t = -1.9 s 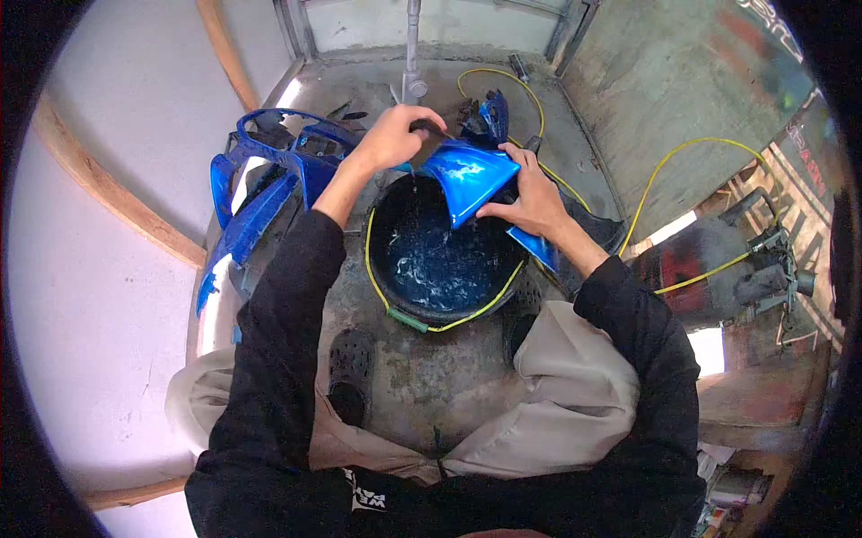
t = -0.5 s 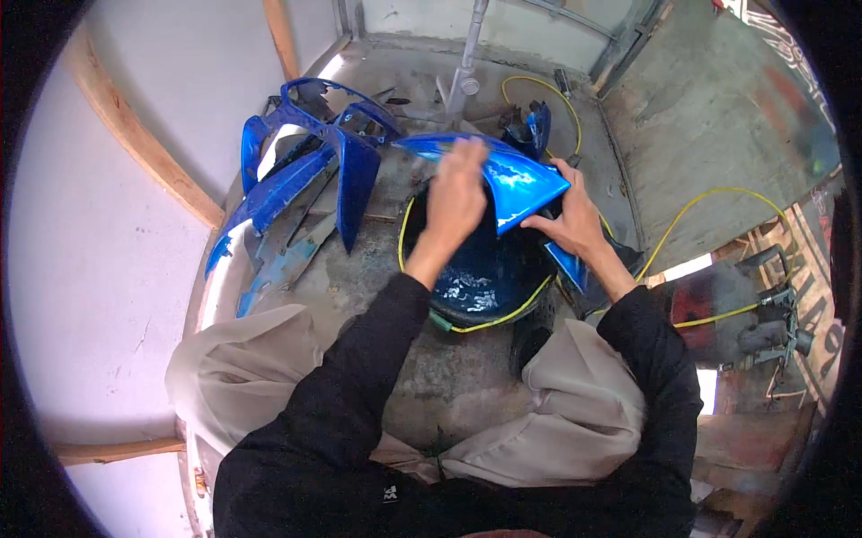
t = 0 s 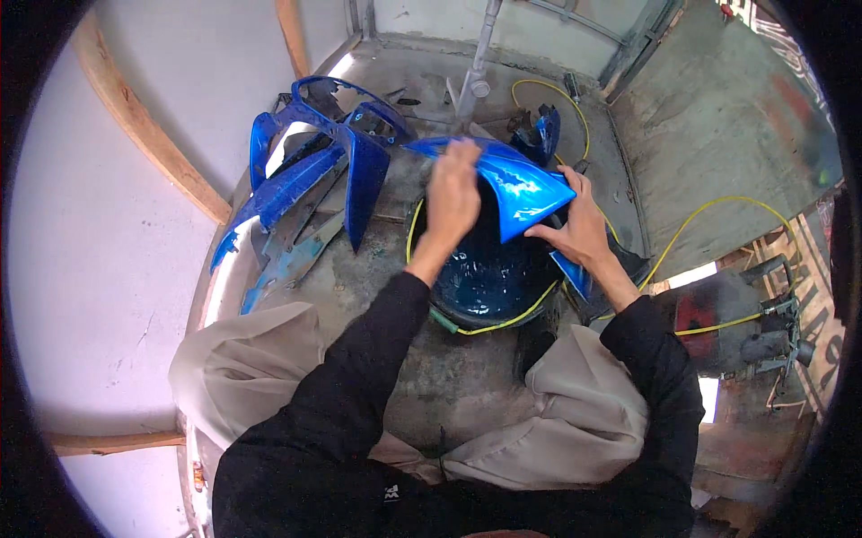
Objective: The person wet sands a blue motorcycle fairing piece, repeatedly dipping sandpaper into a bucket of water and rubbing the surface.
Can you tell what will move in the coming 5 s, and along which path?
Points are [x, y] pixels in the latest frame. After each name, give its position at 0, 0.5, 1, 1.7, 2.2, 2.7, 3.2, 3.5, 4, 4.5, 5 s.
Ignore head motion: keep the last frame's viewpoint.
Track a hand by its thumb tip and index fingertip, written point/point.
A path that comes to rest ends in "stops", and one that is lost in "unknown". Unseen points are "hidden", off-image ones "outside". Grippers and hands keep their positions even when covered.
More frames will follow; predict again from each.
glossy blue motorcycle fairing piece: [520, 178] [518, 177] [519, 175] [509, 186] [517, 178] [520, 169] [529, 179] [519, 170] [519, 168] [531, 183] [545, 200]
dark gray sandpaper piece: hidden [455, 154] [545, 204] [466, 163] [484, 163] [537, 190] [502, 175] [509, 187] [506, 181] [514, 194] [511, 201]
left hand: [469, 165]/[474, 142] [480, 174]/[486, 151] [528, 222]/[546, 198] [464, 177]/[469, 152] [481, 182]/[481, 157] [527, 204]/[539, 184] [502, 193]/[507, 172] [516, 202]/[525, 183] [513, 200]/[519, 176] [516, 215]/[526, 194] [526, 223]/[533, 200]
right hand: [526, 229]/[563, 161] [524, 230]/[562, 160] [522, 229]/[561, 161] [510, 241]/[551, 168] [518, 232]/[558, 163] [515, 234]/[556, 162] [513, 238]/[554, 166] [512, 235]/[555, 164] [515, 232]/[551, 163] [551, 245]/[566, 185] [545, 250]/[573, 192]

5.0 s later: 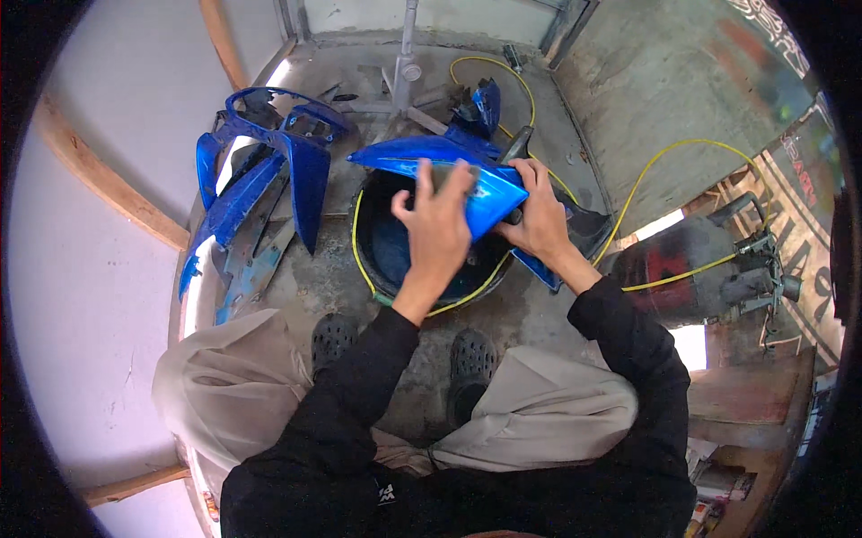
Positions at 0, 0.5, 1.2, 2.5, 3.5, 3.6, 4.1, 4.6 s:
dark gray sandpaper piece: [447, 176] [488, 186] [445, 169] [386, 187] [472, 189] [459, 182] [475, 194] [474, 191]
left hand: [465, 196]/[469, 172] [478, 196]/[490, 180] [459, 195]/[466, 174] [390, 176]/[377, 165] [462, 201]/[468, 176] [455, 197]/[456, 172] [468, 204]/[475, 181] [469, 203]/[471, 182]

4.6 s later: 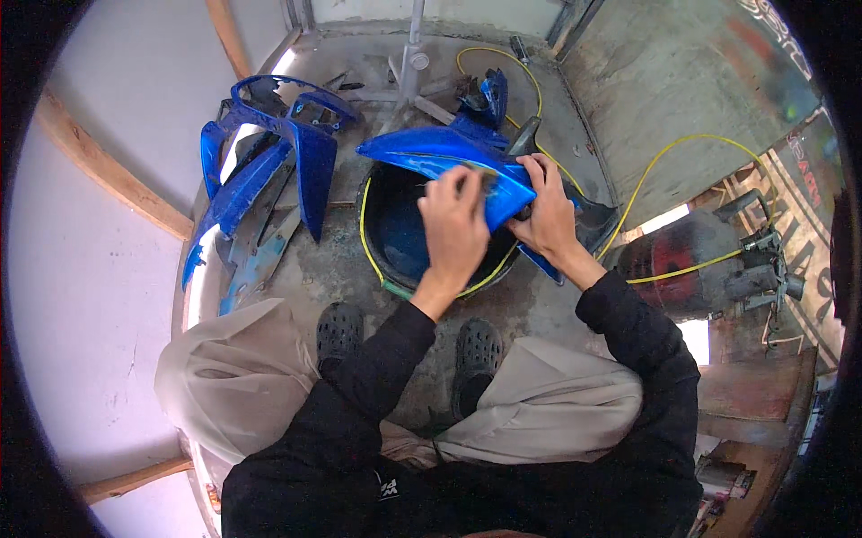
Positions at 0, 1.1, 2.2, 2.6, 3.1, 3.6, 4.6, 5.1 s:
glossy blue motorcycle fairing piece: [488, 161] [488, 166] [494, 167] [491, 168] [487, 158] [488, 167] [482, 142] [484, 165]
dark gray sandpaper piece: [483, 179] [462, 171] [484, 169] [471, 164] [509, 176] [460, 163] [508, 169] [415, 158]
left hand: [478, 191]/[481, 170] [469, 184]/[470, 161] [481, 179]/[481, 166] [475, 176]/[474, 166] [490, 180]/[488, 172] [481, 171]/[478, 161] [506, 175]/[504, 165] [417, 144]/[416, 140]

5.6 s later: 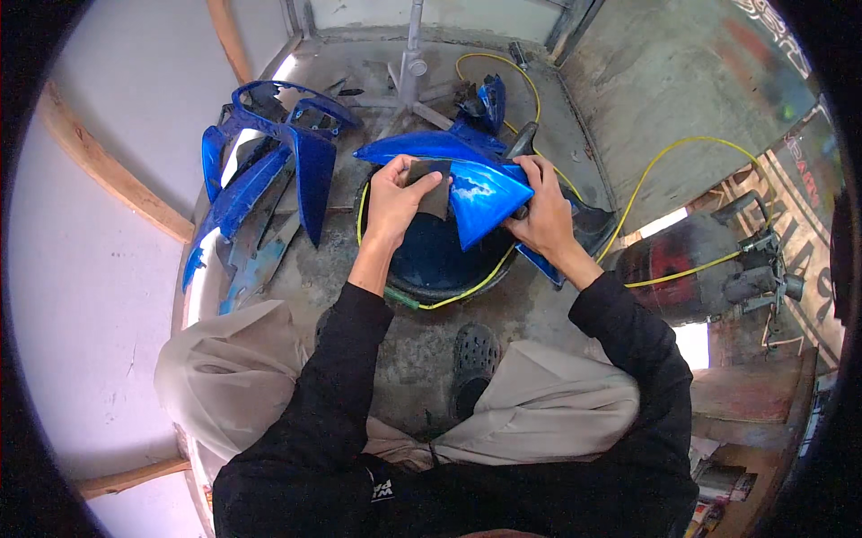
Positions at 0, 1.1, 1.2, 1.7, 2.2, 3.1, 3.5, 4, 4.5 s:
dark gray sandpaper piece: [430, 186] [453, 181] [459, 183] [467, 190] [464, 174] [488, 179] [480, 177] [473, 175] [519, 203]
left hand: [439, 169]/[435, 160] [453, 179]/[461, 159] [454, 178]/[459, 160] [463, 194]/[465, 168] [483, 185]/[478, 173] [497, 177]/[488, 178] [486, 170]/[476, 173] [492, 173]/[484, 176] [517, 190]/[507, 190]

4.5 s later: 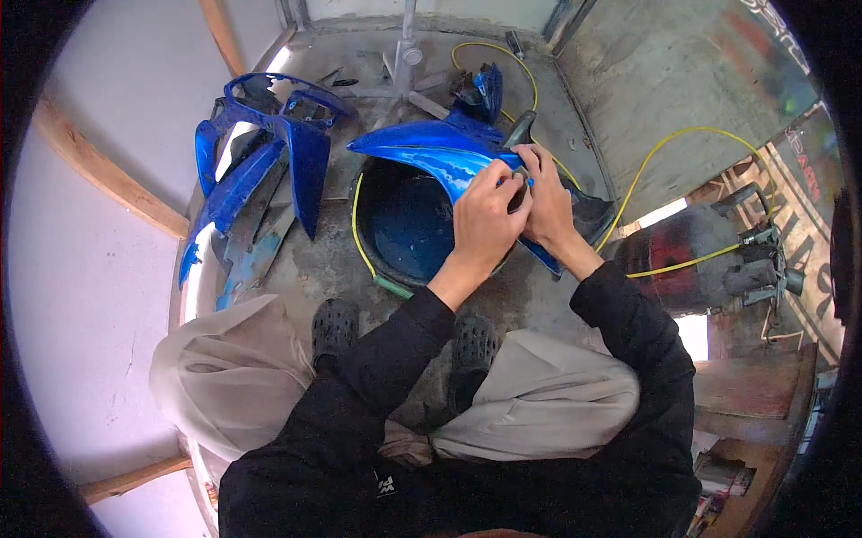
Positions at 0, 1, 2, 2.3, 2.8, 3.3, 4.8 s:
dark gray sandpaper piece: [517, 192] [524, 193] [486, 189] [480, 178] [493, 192] [506, 207] [432, 171]
left hand: [514, 179]/[505, 179] [521, 185]/[512, 182] [488, 172]/[479, 174] [489, 172]/[479, 176] [469, 170]/[460, 174] [515, 206]/[505, 203] [452, 169]/[449, 158]

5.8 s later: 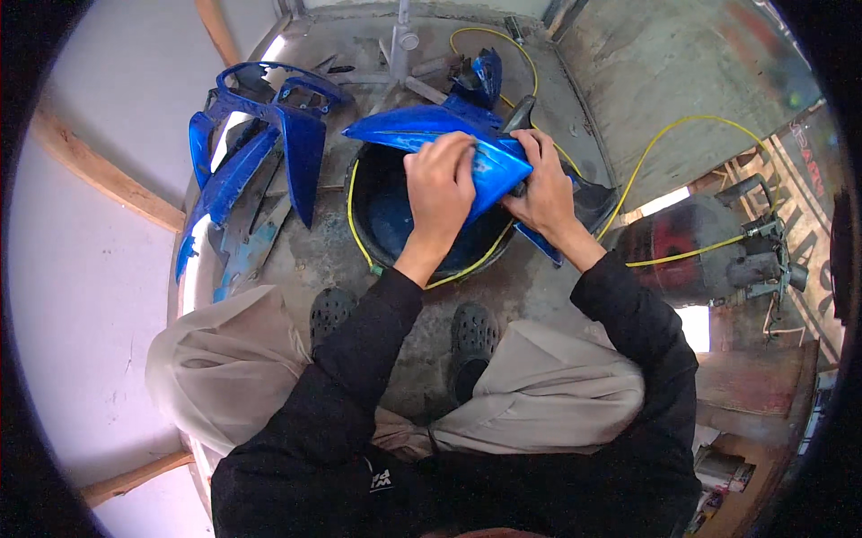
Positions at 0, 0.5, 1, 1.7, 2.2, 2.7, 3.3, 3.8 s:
left hand: [488, 164]/[490, 153] [495, 171]/[494, 162] [499, 173]/[502, 166] [502, 173]/[505, 166] [510, 176]/[515, 165] [488, 166]/[490, 154] [407, 211]/[403, 207] [399, 207]/[396, 202]

